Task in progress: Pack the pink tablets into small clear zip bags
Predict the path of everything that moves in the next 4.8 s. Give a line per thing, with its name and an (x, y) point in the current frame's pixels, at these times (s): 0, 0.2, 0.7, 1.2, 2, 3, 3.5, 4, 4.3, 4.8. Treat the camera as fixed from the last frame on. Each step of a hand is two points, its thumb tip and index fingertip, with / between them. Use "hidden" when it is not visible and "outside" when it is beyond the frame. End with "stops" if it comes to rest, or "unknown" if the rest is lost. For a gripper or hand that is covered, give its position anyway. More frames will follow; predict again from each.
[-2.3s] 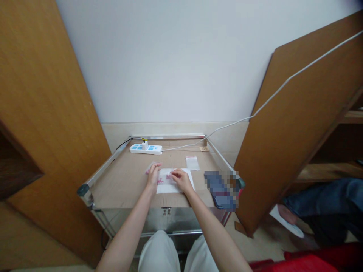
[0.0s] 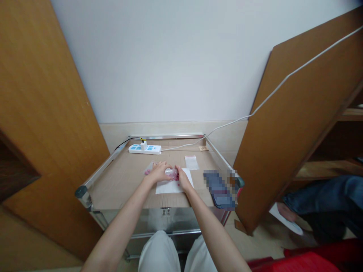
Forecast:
small clear zip bag: (169, 174) (169, 174) (169, 174) (170, 174) (169, 173) (170, 174) (171, 180) (171, 183) (170, 183) (170, 187)
left hand: (172, 179)/(173, 169) (172, 178)/(173, 170) (172, 179)/(172, 169) (173, 179)/(173, 170) (173, 178)/(170, 166) (168, 169)/(167, 166) (167, 173)/(168, 172) (167, 172)/(168, 175) (167, 173)/(167, 175) (169, 175)/(169, 177)

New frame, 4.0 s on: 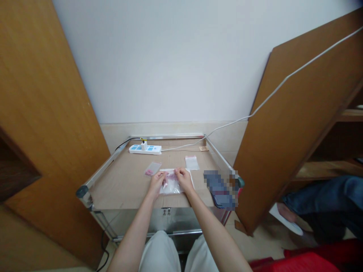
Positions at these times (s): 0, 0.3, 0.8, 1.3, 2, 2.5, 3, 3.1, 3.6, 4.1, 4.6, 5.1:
small clear zip bag: (171, 183) (171, 183) (170, 187) (170, 189) (170, 188) (170, 187) (170, 181) (170, 180) (168, 179) (169, 174) (185, 160) (190, 162)
left hand: (167, 172)/(168, 175) (167, 173)/(167, 175) (170, 175)/(170, 177) (170, 175)/(171, 176) (170, 175)/(171, 178) (168, 175)/(169, 175) (165, 172)/(167, 171) (164, 171)/(167, 171) (161, 170)/(163, 168) stops
right hand: (177, 170)/(176, 176) (176, 171)/(175, 175) (175, 172)/(174, 176) (172, 175)/(172, 176) (173, 175)/(173, 176) (173, 173)/(173, 177) (177, 171)/(175, 171) (178, 170)/(176, 172) (176, 172)/(172, 177) (178, 169)/(174, 172) (188, 156)/(188, 155) (193, 164)/(193, 160)

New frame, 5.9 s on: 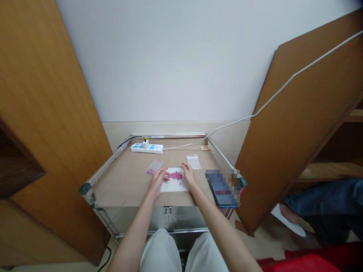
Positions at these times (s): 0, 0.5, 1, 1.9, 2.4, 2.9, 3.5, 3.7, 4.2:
small clear zip bag: (155, 167) (156, 166) (156, 166) (166, 164) (168, 174) (168, 175) stops
left hand: (166, 170)/(168, 169) (157, 170)/(155, 167) (157, 173)/(156, 168) (157, 161)/(156, 164) (161, 168)/(160, 169) unknown
right hand: (184, 166)/(182, 163) (182, 167)/(180, 165) (182, 168)/(180, 165) (180, 169)/(178, 166) (177, 172)/(174, 175) (175, 174)/(173, 176) (173, 178)/(171, 180) stops

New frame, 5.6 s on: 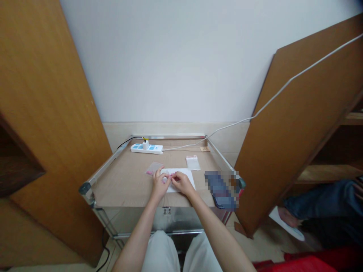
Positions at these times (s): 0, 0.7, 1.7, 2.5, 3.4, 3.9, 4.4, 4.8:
small clear zip bag: (166, 178) (167, 178) (166, 176) (168, 176) (169, 173) (174, 172) stops
left hand: (169, 178)/(169, 179) (167, 179)/(167, 181) (165, 177)/(165, 172) (167, 181)/(166, 167) (173, 178)/(171, 167) (177, 179)/(177, 168) (176, 180)/(177, 169) (175, 176)/(176, 169)
right hand: (172, 179)/(172, 180) (174, 178)/(174, 179) (173, 176)/(170, 176) (172, 177)/(171, 173) (185, 167)/(180, 166) (183, 167)/(177, 167) unknown

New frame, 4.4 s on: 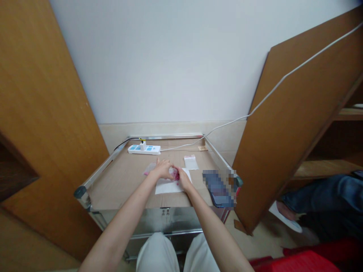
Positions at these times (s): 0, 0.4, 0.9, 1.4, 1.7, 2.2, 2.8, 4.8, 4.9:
small clear zip bag: (172, 172) (171, 173) (169, 170) (168, 173) (167, 173) (169, 176) (170, 185) stops
left hand: (173, 180)/(174, 169) (173, 177)/(174, 169) (173, 171)/(172, 166) (171, 175)/(168, 167) (170, 176)/(166, 166) (165, 172)/(161, 166) (166, 173)/(168, 173) (170, 176)/(170, 178) (171, 176)/(170, 178)

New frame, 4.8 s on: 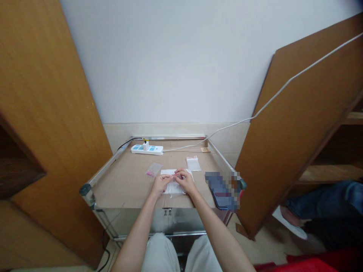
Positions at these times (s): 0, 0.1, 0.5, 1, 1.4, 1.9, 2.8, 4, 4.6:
small clear zip bag: (174, 187) (174, 187) (174, 186) (173, 185) (173, 182) (173, 180) (174, 167) (193, 163) (193, 163)
left hand: (173, 177)/(173, 178) (174, 177)/(173, 178) (173, 176)/(172, 177) (171, 175)/(169, 178) (169, 174)/(169, 175) (168, 173)/(169, 173) (165, 171)/(167, 171) (166, 173)/(168, 174) unknown
right hand: (175, 177)/(175, 177) (175, 177)/(175, 177) (175, 176)/(175, 176) (177, 174)/(174, 176) (178, 173)/(174, 175) (179, 172)/(174, 176) (178, 171)/(176, 168) (186, 165)/(184, 160) (185, 168)/(182, 166)

